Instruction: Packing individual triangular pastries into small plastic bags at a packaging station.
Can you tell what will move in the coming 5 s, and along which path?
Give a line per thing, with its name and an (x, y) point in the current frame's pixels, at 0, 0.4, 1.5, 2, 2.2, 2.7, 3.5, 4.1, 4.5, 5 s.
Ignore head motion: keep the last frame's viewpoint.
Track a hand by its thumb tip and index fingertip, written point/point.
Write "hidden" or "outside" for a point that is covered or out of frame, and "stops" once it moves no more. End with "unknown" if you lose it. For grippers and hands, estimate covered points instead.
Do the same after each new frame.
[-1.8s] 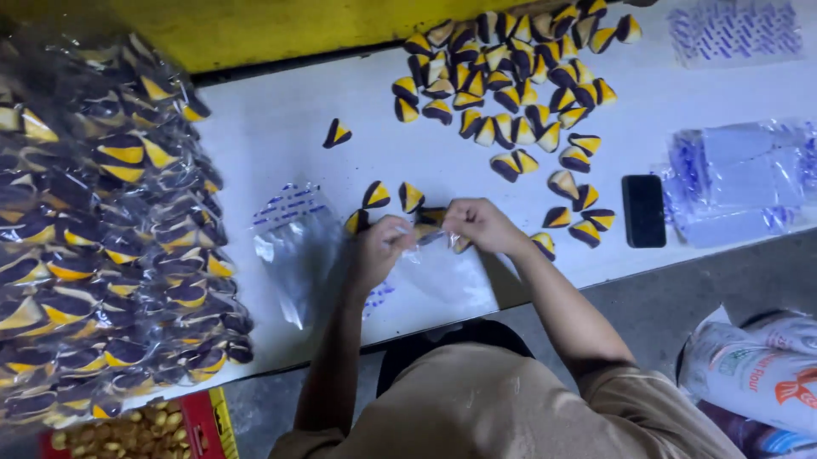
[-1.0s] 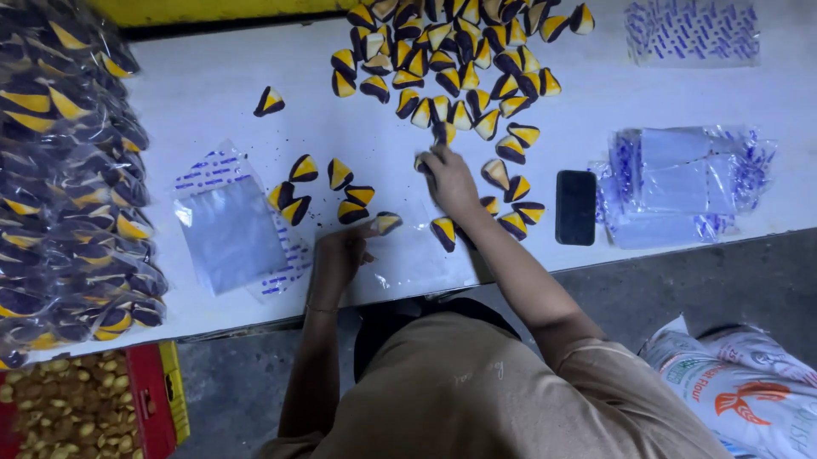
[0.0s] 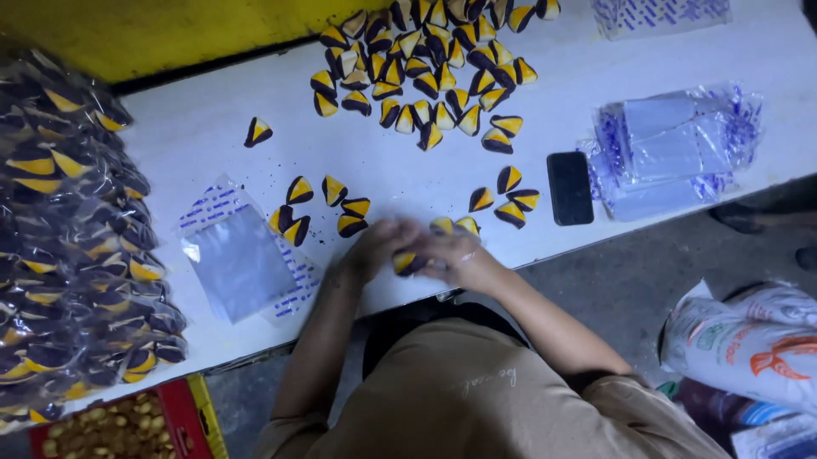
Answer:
clear plastic bag: (411, 252) (392, 247) (382, 244) (373, 251) (359, 250) (342, 242) (348, 236) (348, 272) (352, 288) (332, 283)
yellow and purple triangular pastry: (408, 263) (384, 260) (381, 267) (371, 270) (353, 269) (326, 259) (334, 253) (352, 291) (359, 314) (338, 299)
yellow and purple triangular pastry: (508, 179) (508, 179) (479, 185) (438, 178) (429, 184) (413, 189) (441, 195) (325, 272) (332, 295) (311, 279)
left hand: (424, 226)/(425, 227) (397, 232)/(395, 231) (372, 241)/(371, 241) (359, 243)/(358, 248) (346, 242)/(346, 244) (326, 229)/(332, 233) (337, 218)/(339, 224) (337, 264)/(339, 260) (347, 287)/(352, 288) (322, 272)/(325, 269)
right hand: (418, 274)/(411, 256) (426, 263)/(417, 246) (480, 191)/(477, 182) (436, 185)/(439, 169) (426, 203)/(433, 174) (415, 202)/(408, 186) (443, 205)/(442, 184) (374, 203)/(361, 184) (384, 196)/(390, 193) (393, 202)/(385, 191)

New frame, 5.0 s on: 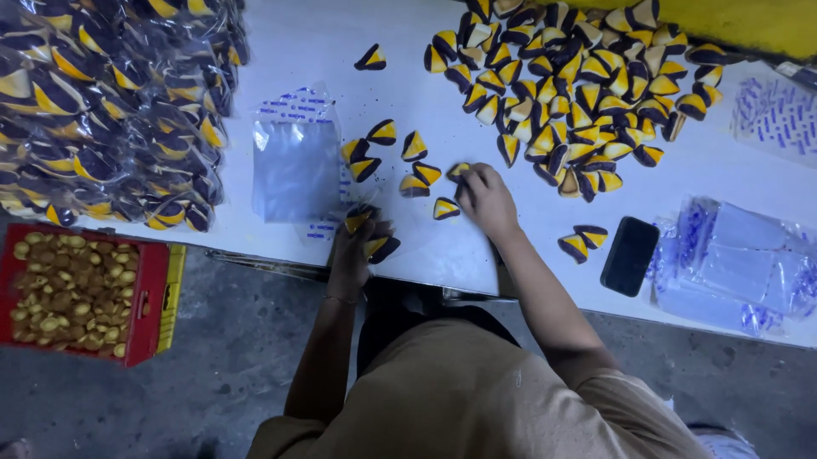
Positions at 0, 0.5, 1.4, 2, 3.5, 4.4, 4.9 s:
clear plastic bag: (377, 232) (376, 193) outside hidden hidden hidden hidden
clear plastic bag: hidden (285, 170) (263, 161) (319, 195) (463, 232) (386, 227) (437, 235)
yellow and purple triangular pastry: (382, 249) (384, 217) (155, 23) hidden hidden hidden hidden
yellow and purple triangular pastry: (359, 219) (363, 185) outside hidden hidden hidden hidden
yellow and purple triangular pastry: (458, 171) (396, 191) hidden hidden hidden hidden hidden
yellow and purple triangular pastry: hidden hidden hidden hidden (513, 169) (445, 209) (431, 253)
left hand: (374, 218)/(374, 216) (385, 177)/(373, 168) (303, 185)/(294, 178) (317, 174)/(318, 168) (426, 220)/(439, 214) (448, 242)/(463, 232) (444, 232)/(448, 241)
right hand: (464, 188)/(462, 173) (390, 185)/(400, 168) outside (326, 171)/(325, 164) (505, 181)/(513, 161) (417, 235)/(414, 225) (440, 259)/(440, 246)

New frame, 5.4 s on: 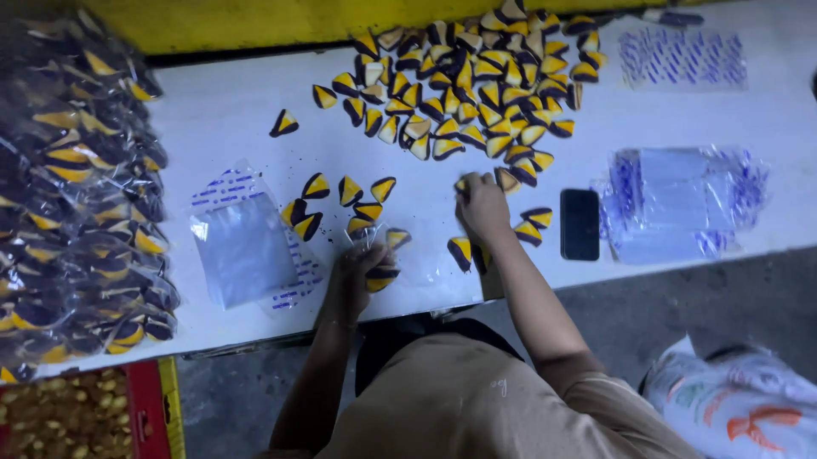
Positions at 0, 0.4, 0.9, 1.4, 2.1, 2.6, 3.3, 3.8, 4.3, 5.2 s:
clear plastic bag: (387, 255) (345, 269) (362, 274) (290, 269) (307, 260) (358, 248) (225, 254) (49, 157) hidden hidden
clear plastic bag: (244, 250) (244, 250) (244, 250) (244, 250) (244, 250) (244, 250) (244, 250) (254, 252) (317, 258) (371, 282)
yellow and purple triangular pastry: (380, 277) (353, 283) (373, 292) (298, 294) (309, 281) (376, 269) (253, 264) hidden hidden hidden
yellow and purple triangular pastry: (463, 186) (420, 215) (347, 263) (269, 264) (279, 251) (336, 241) (193, 264) hidden hidden hidden
yellow and purple triangular pastry: hidden hidden (406, 157) (382, 184) (381, 181) (371, 243) hidden hidden hidden hidden
left hand: (383, 245)/(384, 250) (345, 255)/(346, 260) (363, 258)/(358, 250) (287, 263)/(292, 263) (295, 249)/(301, 250) (349, 237)/(329, 234) (202, 235)/(212, 226) (276, 272)/(277, 270) (293, 228)/(286, 228) (340, 275)/(351, 260)
right hand: (457, 198)/(465, 181) (410, 133)/(400, 115) (356, 270)/(343, 256) (393, 197)/(389, 184) (381, 194)/(389, 171) (375, 232)/(366, 218) (245, 228)/(250, 236) (52, 178)/(28, 139) (314, 226)/(307, 229) (367, 189)/(361, 172)

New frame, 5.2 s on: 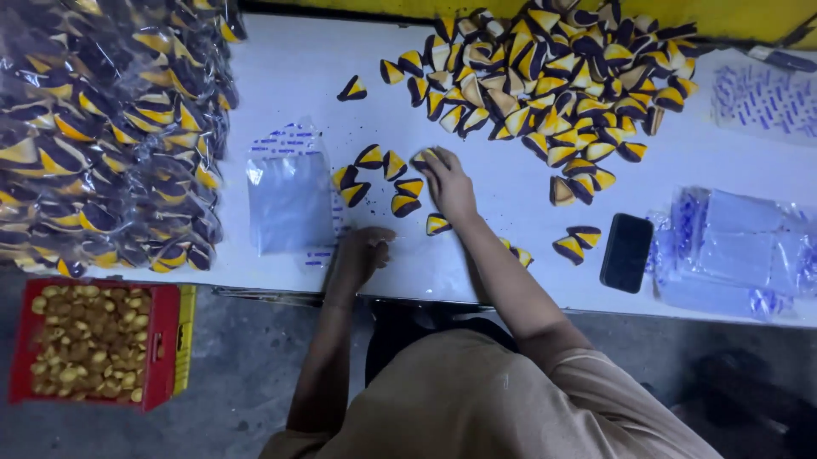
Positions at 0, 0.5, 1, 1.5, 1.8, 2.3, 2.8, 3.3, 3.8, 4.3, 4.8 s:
clear plastic bag: (408, 261) (436, 243) (406, 238) (340, 224) (365, 222) (416, 240) (430, 253) (441, 255) (370, 249) (386, 247) (402, 255)
yellow and purple triangular pastry: (425, 158) (412, 206) (396, 265) (321, 241) (346, 238) (407, 255) (424, 272) (436, 269) (353, 273) (370, 271) (395, 281)
yellow and purple triangular pastry: hidden hidden hidden (511, 128) (481, 186) (575, 190) (535, 156) (443, 243) (346, 232) (364, 232) (377, 242)
tan and purple triangular pastry: (562, 191) (562, 191) (562, 191) (562, 191) (562, 191) (562, 191) (562, 191) (451, 246) hidden hidden hidden
yellow and purple triangular pastry: (438, 224) (438, 224) (438, 224) (438, 224) (438, 224) (438, 224) (438, 224) (439, 218) (440, 212) (453, 193) (473, 186)
left hand: (383, 247)/(395, 235) (495, 238)/(494, 218) (416, 237)/(412, 240) (337, 234)/(345, 229) (356, 206)/(348, 220) (412, 219)/(411, 232) (420, 236)/(419, 244) (433, 231)/(435, 240) (356, 238)/(360, 239) (376, 237)/(382, 236) (390, 238)/(399, 241)
right hand: (425, 169)/(423, 152) (444, 238)/(437, 226) (402, 271)/(401, 258) (511, 140)/(521, 122) (474, 191)/(484, 174) (561, 196)/(584, 178) (524, 165)/(536, 142) (444, 251)/(442, 234) (452, 214)/(452, 207) (444, 196)/(450, 185) (490, 149)/(510, 136)

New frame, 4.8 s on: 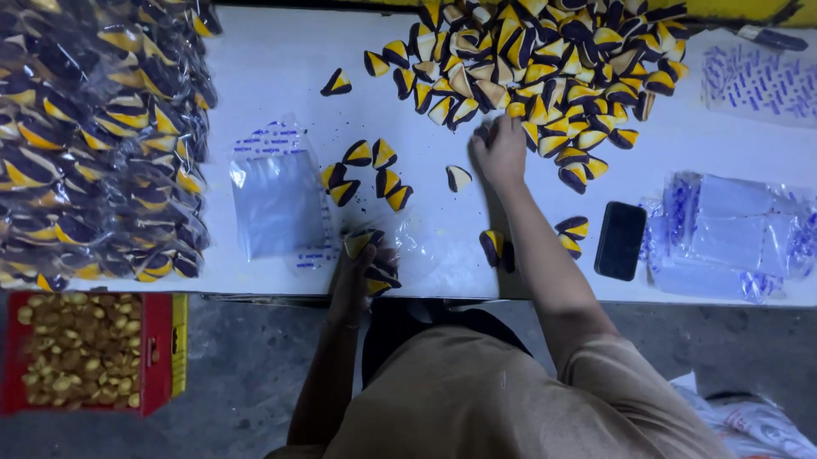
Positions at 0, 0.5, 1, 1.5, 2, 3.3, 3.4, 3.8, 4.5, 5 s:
clear plastic bag: (387, 255) (394, 244) (357, 232) (204, 187) (140, 131) hidden hidden hidden hidden hidden
clear plastic bag: (278, 205) (278, 205) (278, 205) (278, 205) (294, 232) (399, 257) (406, 257) (401, 258) (375, 238) (335, 215)
yellow and purple triangular pastry: (380, 282) (394, 273) (384, 249) (240, 199) hidden hidden hidden hidden hidden hidden
yellow and purple triangular pastry: (361, 242) (365, 238) (344, 221) (196, 189) hidden hidden hidden hidden hidden hidden
yellow and purple triangular pastry: (458, 179) (466, 174) (381, 221) hidden hidden hidden hidden hidden hidden hidden
yellow and purple triangular pastry: hidden hidden hidden hidden hidden (475, 145) (472, 147) (480, 141) (385, 240) (328, 238)
left hand: (373, 238)/(384, 240) (380, 229)/(387, 226) (360, 205)/(365, 202) (216, 209)/(234, 201) (282, 221)/(286, 221) (368, 242)/(385, 234) (374, 244)/(391, 234) (371, 238)/(379, 230) (396, 224)/(392, 196) (332, 204)/(328, 210)
right hand: (474, 139)/(494, 126) (456, 186)/(475, 164) (380, 219)/(381, 218) (215, 160)/(204, 159) (174, 170)/(145, 115) (483, 137)/(493, 127) (476, 107)/(483, 84) (478, 148)/(485, 133) (382, 249)/(378, 233) (394, 157)/(388, 140)

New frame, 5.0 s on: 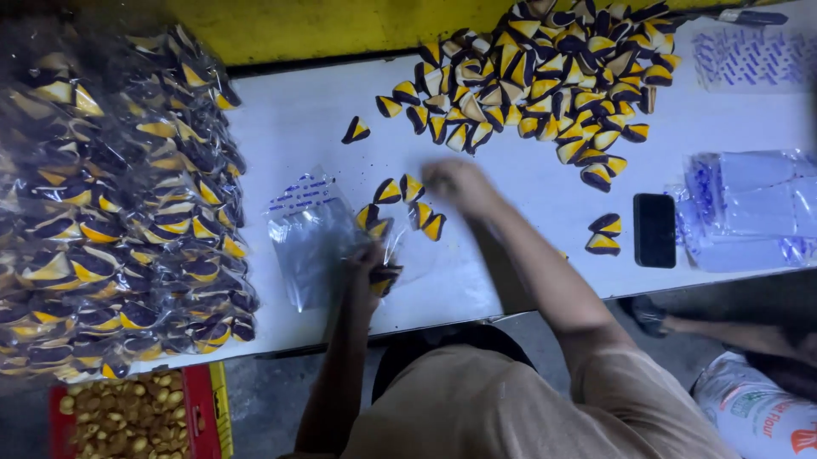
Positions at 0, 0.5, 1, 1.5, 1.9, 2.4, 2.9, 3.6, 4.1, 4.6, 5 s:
clear plastic bag: (389, 255) (420, 285) (445, 290) (426, 289) (403, 266) (434, 266) (402, 253) (421, 298) (400, 286) (360, 267) (362, 259)
yellow and purple triangular pastry: (383, 278) (411, 303) (435, 307) (417, 305) (395, 290) (434, 289) (402, 274) (431, 321) (408, 305) (373, 289) (383, 281)
yellow and purple triangular pastry: hidden (487, 156) (492, 185) (495, 182) (482, 193) (438, 246) (384, 233) (408, 287) (386, 272) (349, 251) (354, 238)
yellow and purple triangular pastry: hidden hidden hidden (460, 181) (460, 181) (460, 181) (460, 181) (460, 181) (452, 191) (471, 176) (384, 255)
left hand: (386, 245)/(382, 252) (404, 268)/(407, 281) (429, 277)/(435, 285) (409, 267)/(412, 277) (380, 248)/(390, 252) (441, 252)/(438, 252) (395, 240)/(393, 241) (411, 291)/(413, 284) (385, 279)/(396, 276) (347, 252)/(366, 253) (369, 239)/(367, 235)
right hand: (434, 189)/(425, 174) (503, 171)/(507, 145) (504, 181)/(503, 177) (503, 187)/(501, 170) (480, 200)/(486, 186) (448, 255)/(442, 243) (456, 240)/(446, 203) (473, 168)/(470, 144) (454, 204)/(459, 189) (455, 183)/(476, 167) (382, 261)/(376, 241)

